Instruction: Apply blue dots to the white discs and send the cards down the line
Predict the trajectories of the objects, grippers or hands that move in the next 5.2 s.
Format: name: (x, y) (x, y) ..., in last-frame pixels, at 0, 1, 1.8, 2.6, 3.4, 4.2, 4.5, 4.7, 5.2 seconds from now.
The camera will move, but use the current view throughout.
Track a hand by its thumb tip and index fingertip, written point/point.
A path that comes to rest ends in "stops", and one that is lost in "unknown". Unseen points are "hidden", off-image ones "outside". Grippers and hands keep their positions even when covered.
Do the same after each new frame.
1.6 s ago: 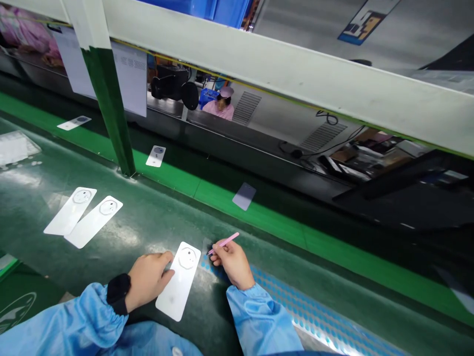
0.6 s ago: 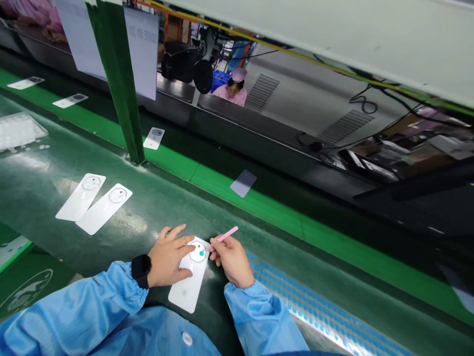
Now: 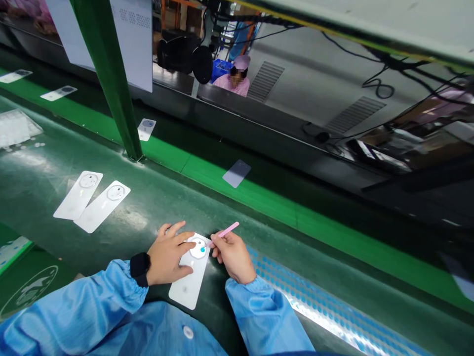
pink tweezers: (224, 233) (223, 234) (223, 235) (230, 237) (229, 238) (236, 236) (237, 237) (236, 236) (231, 235)
white card with disc: (190, 272) (190, 272) (190, 272) (190, 272) (190, 272) (187, 268) (200, 215) (212, 176) (196, 157)
white card with disc: (237, 173) (237, 173) (237, 173) (237, 173) (237, 173) (237, 173) (237, 173) (237, 173) (186, 131)
blue dot sticker: (203, 250) (203, 250) (202, 250) hidden hidden (197, 245) (211, 200) (222, 163) hidden
left hand: (190, 269)/(196, 248) (189, 269)/(194, 247) (192, 272)/(201, 254) (189, 271)/(199, 251) (187, 269)/(197, 253) (186, 258)/(197, 235) (202, 197)/(212, 186) (218, 161)/(221, 152) (178, 141)/(170, 138)
right hand: (210, 235)/(211, 242) (209, 235)/(211, 243) (209, 235)/(209, 242) (215, 237)/(214, 243) (215, 237)/(214, 243) (230, 235)/(226, 241) (233, 236)/(227, 241) (231, 237)/(225, 239) (225, 239)/(221, 240)

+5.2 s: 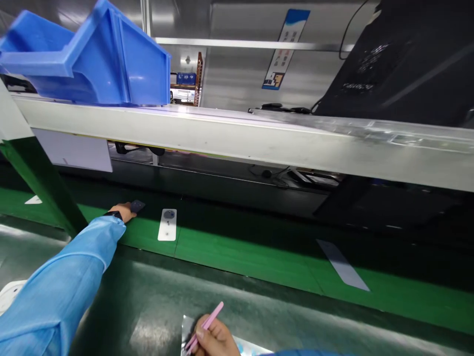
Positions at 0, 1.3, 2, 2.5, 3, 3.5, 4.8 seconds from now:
pink tweezers: (205, 326) (205, 334) (184, 336) (180, 328) (183, 332) stops
white card with disc: (136, 207) outside outside stops
left hand: (138, 212)/(130, 211) outside outside outside outside outside outside
right hand: (194, 338)/(196, 340) (182, 343)/(194, 344) (164, 347)/(178, 354) (160, 342)/(169, 354) (162, 344)/(170, 355) stops

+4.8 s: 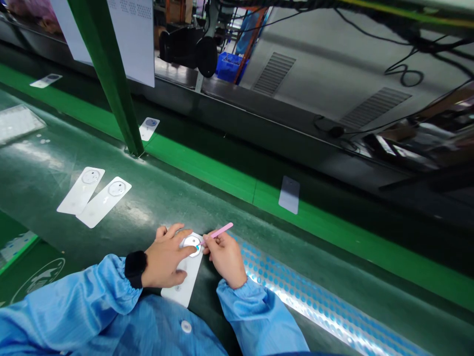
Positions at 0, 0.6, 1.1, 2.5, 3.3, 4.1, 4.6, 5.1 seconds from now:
pink tweezers: (218, 232) (217, 234) (217, 235) (222, 235) (225, 233) (225, 231) (224, 232) (239, 231)
white card with disc: (182, 270) (182, 270) (182, 270) (182, 270) (182, 271) (192, 146) (179, 143) (179, 143)
white card with disc: (290, 195) (290, 195) (290, 195) (290, 195) (290, 195) (290, 195) (263, 192) (228, 188)
left hand: (184, 273)/(194, 252) (184, 276)/(196, 250) (183, 276)/(195, 250) (182, 273)/(194, 250) (183, 266)/(191, 243) (198, 133)/(199, 125) unknown
right hand: (204, 235)/(204, 241) (204, 236)/(203, 241) (204, 237)/(203, 241) (207, 233)/(207, 238) (211, 231)/(210, 237) (217, 230)/(215, 233) (214, 233)/(215, 234) (234, 229)/(228, 235)

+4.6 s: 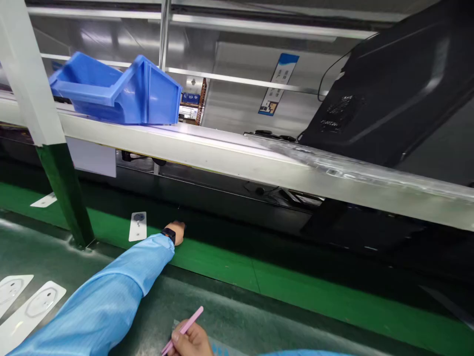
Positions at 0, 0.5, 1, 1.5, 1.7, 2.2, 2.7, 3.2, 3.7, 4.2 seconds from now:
pink tweezers: (184, 329) (189, 321) (215, 324) (200, 338) (199, 340) (198, 340) (175, 337) stops
white card with disc: (181, 265) (146, 273) outside outside outside outside outside stops
right hand: (170, 336)/(174, 337) (180, 321)/(181, 333) (194, 328)/(205, 329) (180, 341)/(191, 347) (180, 342)/(190, 349) (181, 341)/(190, 353) (153, 344)/outside (154, 341)/(162, 355) (155, 342)/(162, 355) (157, 344)/outside

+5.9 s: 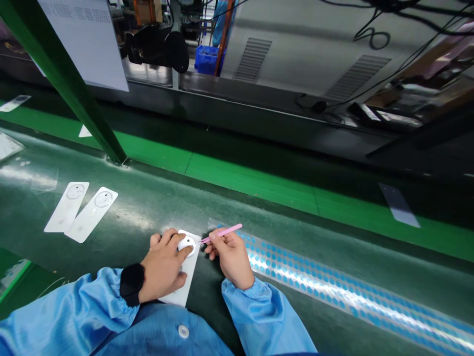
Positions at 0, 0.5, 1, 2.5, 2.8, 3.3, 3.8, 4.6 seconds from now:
pink tweezers: (222, 233) (223, 232) (221, 233) (237, 229) (249, 224) (239, 219) stops
white card with disc: (91, 215) (91, 215) (91, 215) (98, 212) (121, 214) (121, 215) (129, 219) (178, 259)
left hand: (186, 274)/(191, 251) (186, 271)/(191, 250) (185, 270)/(188, 252) (105, 221)/(112, 214) (122, 230)/(138, 224) (124, 227)/(136, 220) (125, 230)/(138, 223) (179, 264)/(179, 243)
right hand: (209, 232)/(209, 238) (209, 232)/(209, 237) (208, 232)/(209, 236) (222, 229)/(223, 232) (232, 221)/(236, 225) (224, 219)/(230, 223) stops

